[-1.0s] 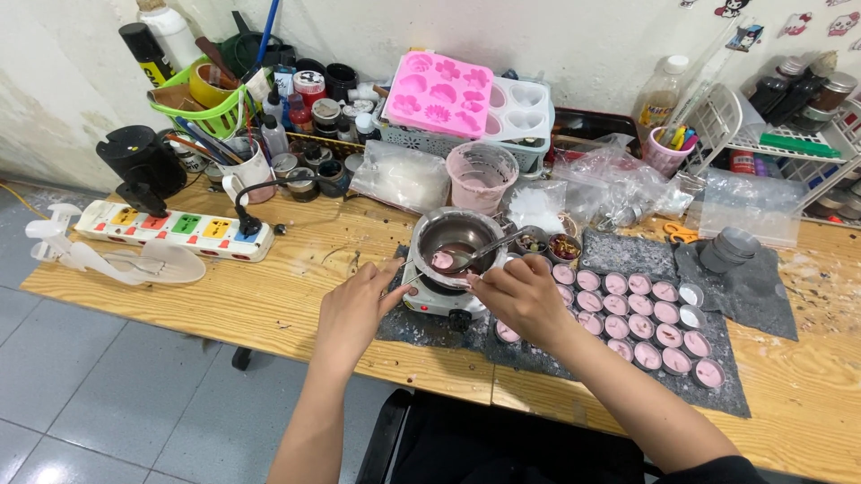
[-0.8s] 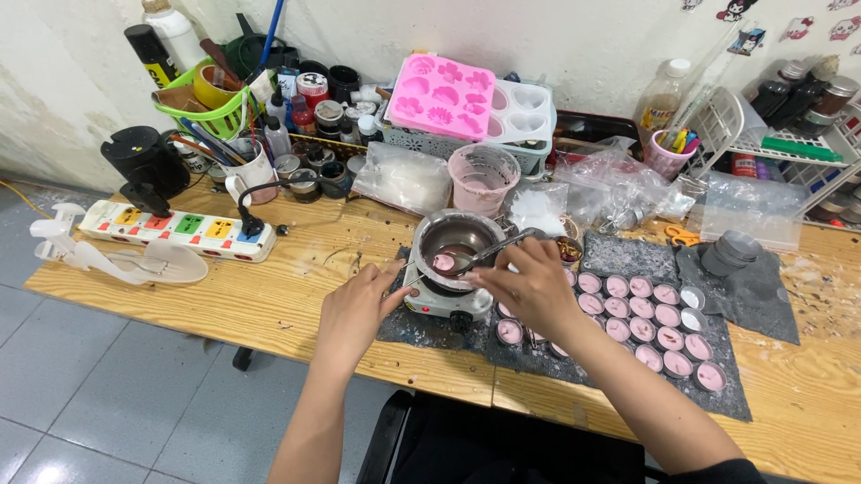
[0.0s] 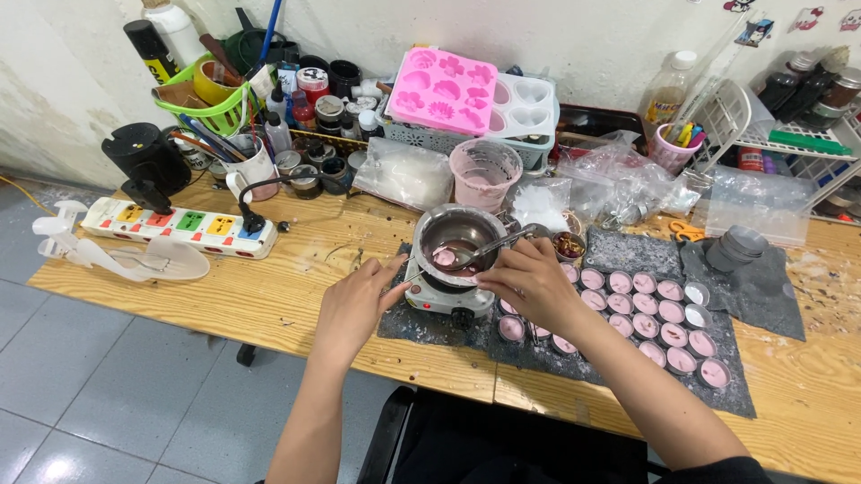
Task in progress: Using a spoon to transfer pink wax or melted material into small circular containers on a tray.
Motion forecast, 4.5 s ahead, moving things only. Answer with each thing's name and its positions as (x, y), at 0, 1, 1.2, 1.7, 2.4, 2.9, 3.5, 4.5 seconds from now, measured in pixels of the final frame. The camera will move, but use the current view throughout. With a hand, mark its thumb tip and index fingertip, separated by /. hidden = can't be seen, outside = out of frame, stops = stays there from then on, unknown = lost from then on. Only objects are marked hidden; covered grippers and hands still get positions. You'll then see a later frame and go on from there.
metal spoon: (486, 247) (478, 255) (479, 253) (478, 252) (480, 226) (479, 242) (472, 232) (473, 231)
right hand: (482, 288)/(481, 279) (497, 271)/(499, 260) (491, 283)/(490, 274) (488, 246)/(488, 237) (506, 230)/(502, 220) (504, 246)/(501, 239) (497, 246)/(491, 236) (491, 241)/(491, 233)

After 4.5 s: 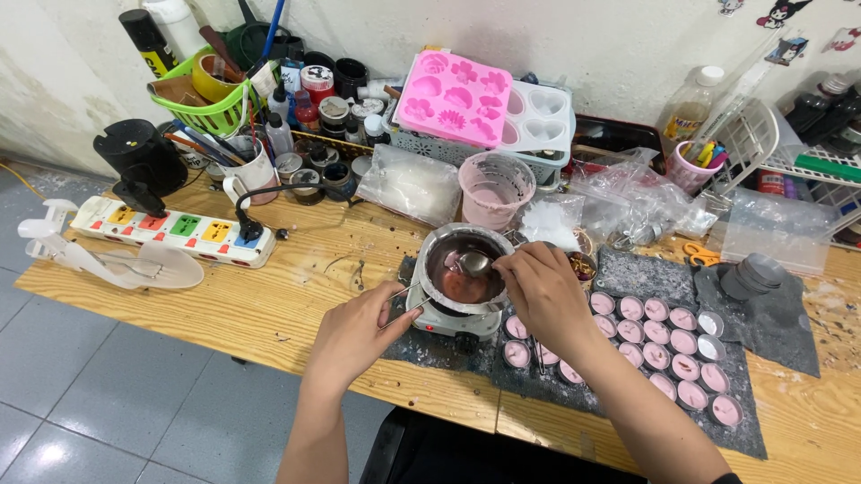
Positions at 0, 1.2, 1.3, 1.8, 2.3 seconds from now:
metal spoon: (482, 263) (487, 251) (486, 258) (490, 256) (493, 284)

